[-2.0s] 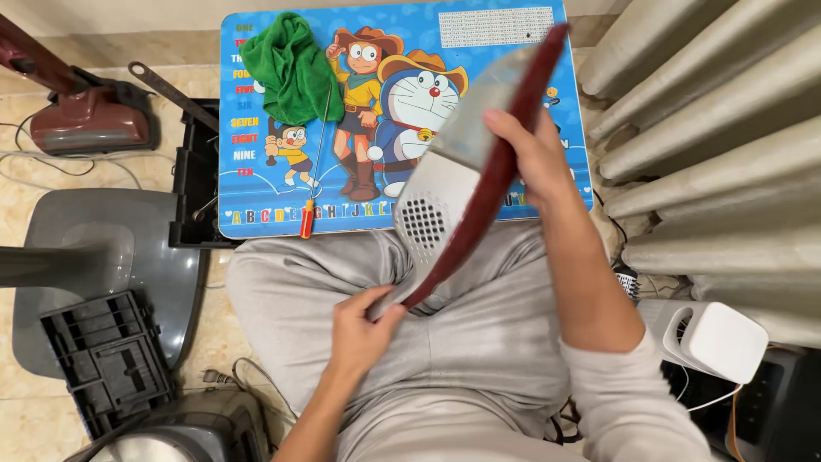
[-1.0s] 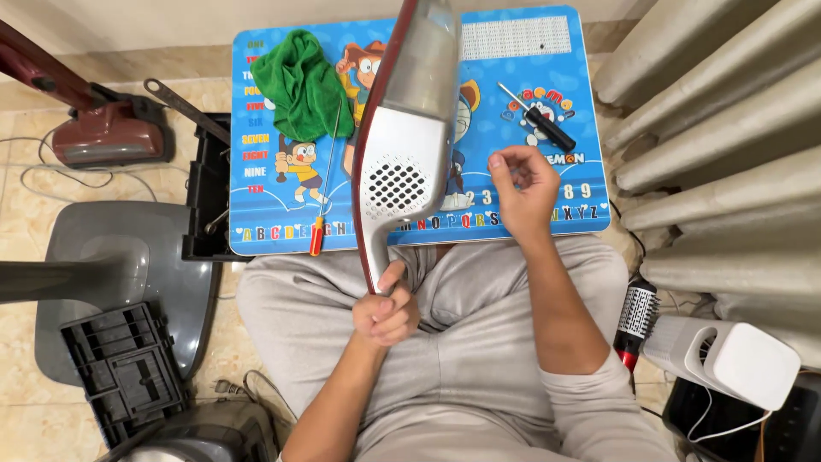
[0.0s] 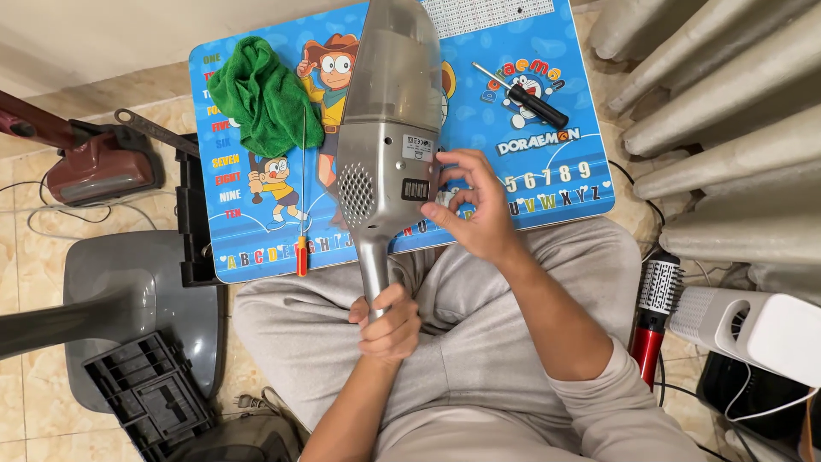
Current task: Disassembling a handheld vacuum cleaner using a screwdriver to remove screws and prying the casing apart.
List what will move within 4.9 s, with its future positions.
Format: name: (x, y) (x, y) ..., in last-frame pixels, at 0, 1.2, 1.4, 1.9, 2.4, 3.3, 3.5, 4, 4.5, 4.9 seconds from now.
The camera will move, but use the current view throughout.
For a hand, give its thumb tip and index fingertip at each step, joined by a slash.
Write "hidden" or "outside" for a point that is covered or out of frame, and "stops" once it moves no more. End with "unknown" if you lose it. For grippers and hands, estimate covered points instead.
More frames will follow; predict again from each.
red and silver handheld vacuum: (389, 141) (406, 140) (422, 141) (421, 144) (419, 141) (447, 148) (450, 144) (450, 138) (464, 137) (468, 132)
black-handled screwdriver: (525, 98) (525, 98) (525, 98) (543, 89) (594, 92) (578, 165) (580, 165) (564, 167) (548, 185) (532, 176)
left hand: (353, 321)/(371, 306) (384, 295)/(373, 288) (384, 306)/(384, 277) (388, 300)/(385, 283) (406, 300)/(400, 277) (414, 291)/(407, 283) (415, 292)/(409, 281) (423, 283)/(374, 236) (501, 209)/(436, 100) (486, 199)/(445, 96)
right hand: (424, 207)/(441, 158) (442, 184)/(447, 168) (549, 114)/(563, 88) (561, 107)/(570, 96) (636, 112)/(620, 110) (647, 154)/(614, 150) (647, 164)/(620, 155) (583, 172)/(596, 164) (544, 196)/(553, 192) (536, 178)/(532, 170)

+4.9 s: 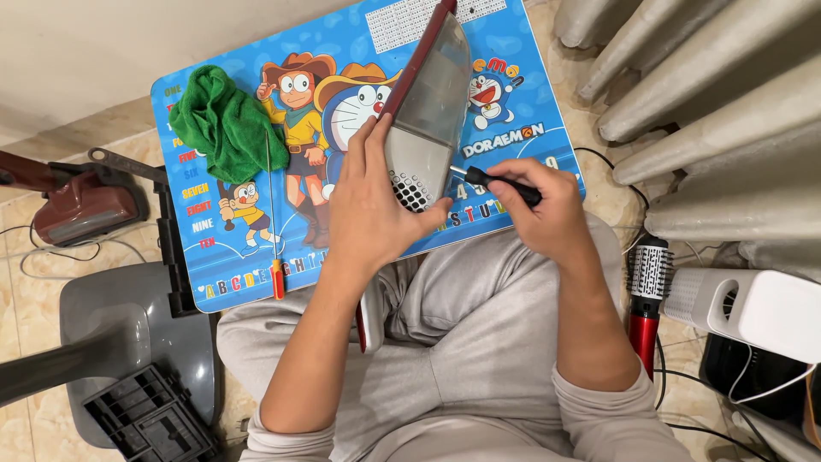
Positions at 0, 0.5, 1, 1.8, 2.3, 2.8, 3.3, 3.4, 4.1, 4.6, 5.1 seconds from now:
right hand: (494, 181)/(490, 174) (481, 182)/(480, 174) (491, 164)/(483, 202) (487, 175)/(480, 185) (481, 190)/(480, 168) (490, 170)/(484, 193) (472, 189)/(471, 167) (490, 157)/(475, 181) (506, 149)/(481, 182) (501, 175)/(504, 149) (492, 182)/(510, 155)

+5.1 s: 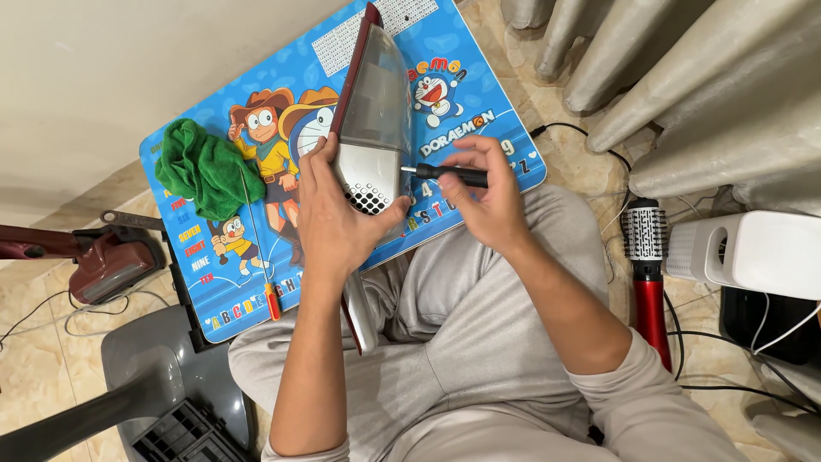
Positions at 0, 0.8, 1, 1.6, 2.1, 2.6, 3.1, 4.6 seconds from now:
black-handled screwdriver: (439, 172) (454, 174) (453, 173) (454, 165) (452, 166) (453, 167) (457, 166) (444, 174)
right hand: (443, 179)/(457, 149) (453, 181)/(478, 146) (466, 163)/(472, 142) (457, 163)/(476, 145) (456, 166)/(474, 143) (453, 176)/(476, 142) (461, 173)/(478, 142) (467, 168)/(467, 145)

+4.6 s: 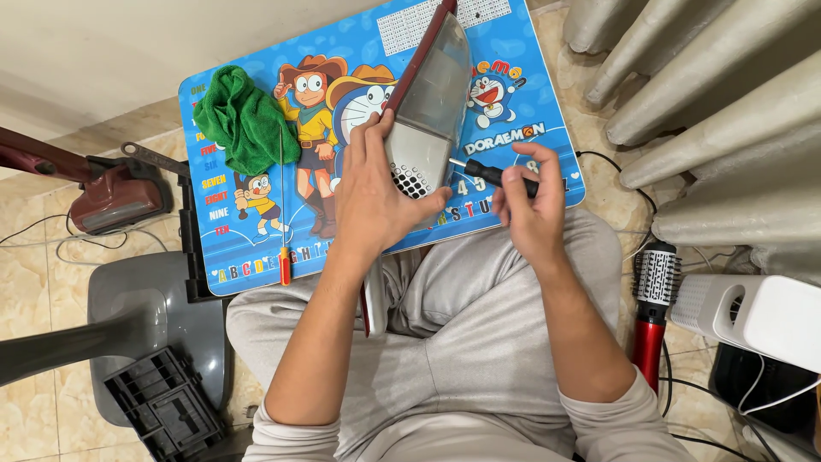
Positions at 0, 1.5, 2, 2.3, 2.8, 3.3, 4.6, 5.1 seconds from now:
red and silver handheld vacuum: (419, 139) (414, 140) (414, 137) (386, 121) (386, 123) (388, 121) stops
black-handled screwdriver: (486, 173) (511, 175) (534, 176) (487, 207) (448, 212) (435, 208) stops
left hand: (444, 195)/(390, 114) (446, 194)/(382, 130) (446, 192)/(380, 127) (415, 156)/(354, 111) (414, 153)/(354, 109) (415, 154)/(355, 110) stops
right hand: (512, 172)/(516, 150) (521, 189)/(537, 170) (552, 189)/(571, 179) (514, 209)/(527, 202) (468, 219)/(474, 208) (449, 207)/(446, 204) (426, 216)/(434, 226) (441, 188)/(426, 211)

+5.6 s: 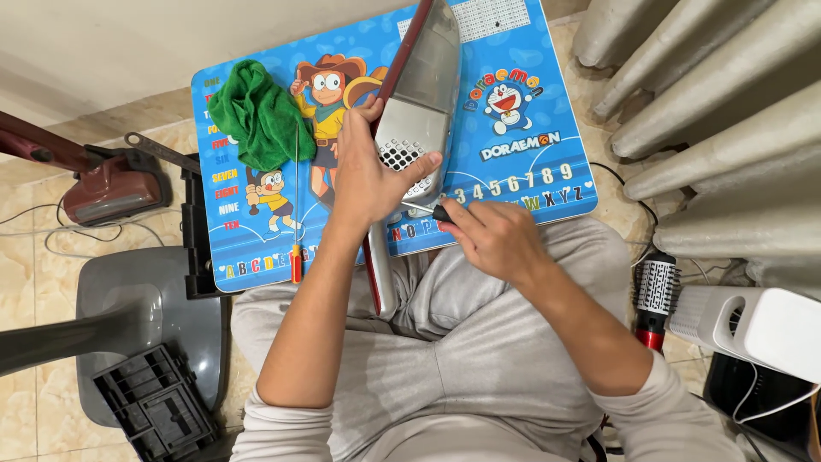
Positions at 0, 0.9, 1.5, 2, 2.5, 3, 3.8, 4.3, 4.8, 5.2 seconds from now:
right hand: (444, 225)/(442, 199) (447, 222)/(440, 206) (446, 228)/(440, 204) (444, 229)/(437, 205) (446, 220)/(438, 210) (454, 202)/(447, 231) (451, 210)/(446, 210) (449, 218)/(444, 208) (448, 219)/(445, 218) (460, 213)/(448, 219)

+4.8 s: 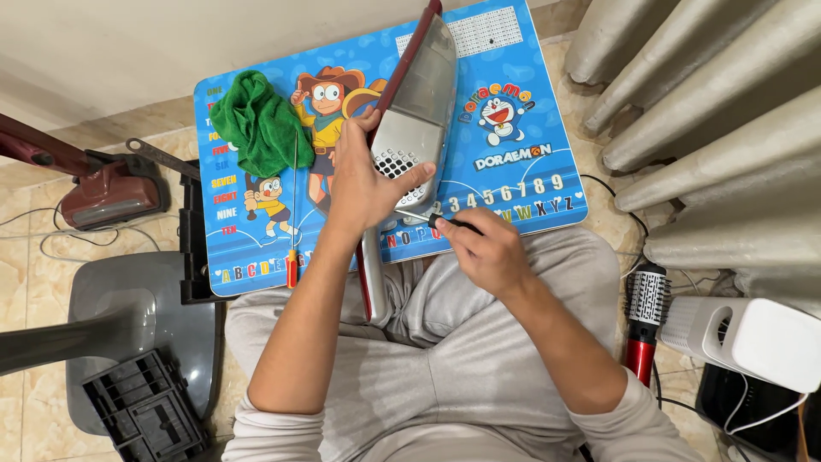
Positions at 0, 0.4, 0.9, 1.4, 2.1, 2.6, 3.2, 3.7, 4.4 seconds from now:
right hand: (442, 226)/(439, 226) (455, 221)/(442, 228) (447, 230)/(440, 222) (438, 232)/(441, 212) (453, 227)/(449, 217) (448, 234)/(452, 227) (452, 229)/(464, 220) (459, 221)/(456, 212) (452, 228)/(464, 212)

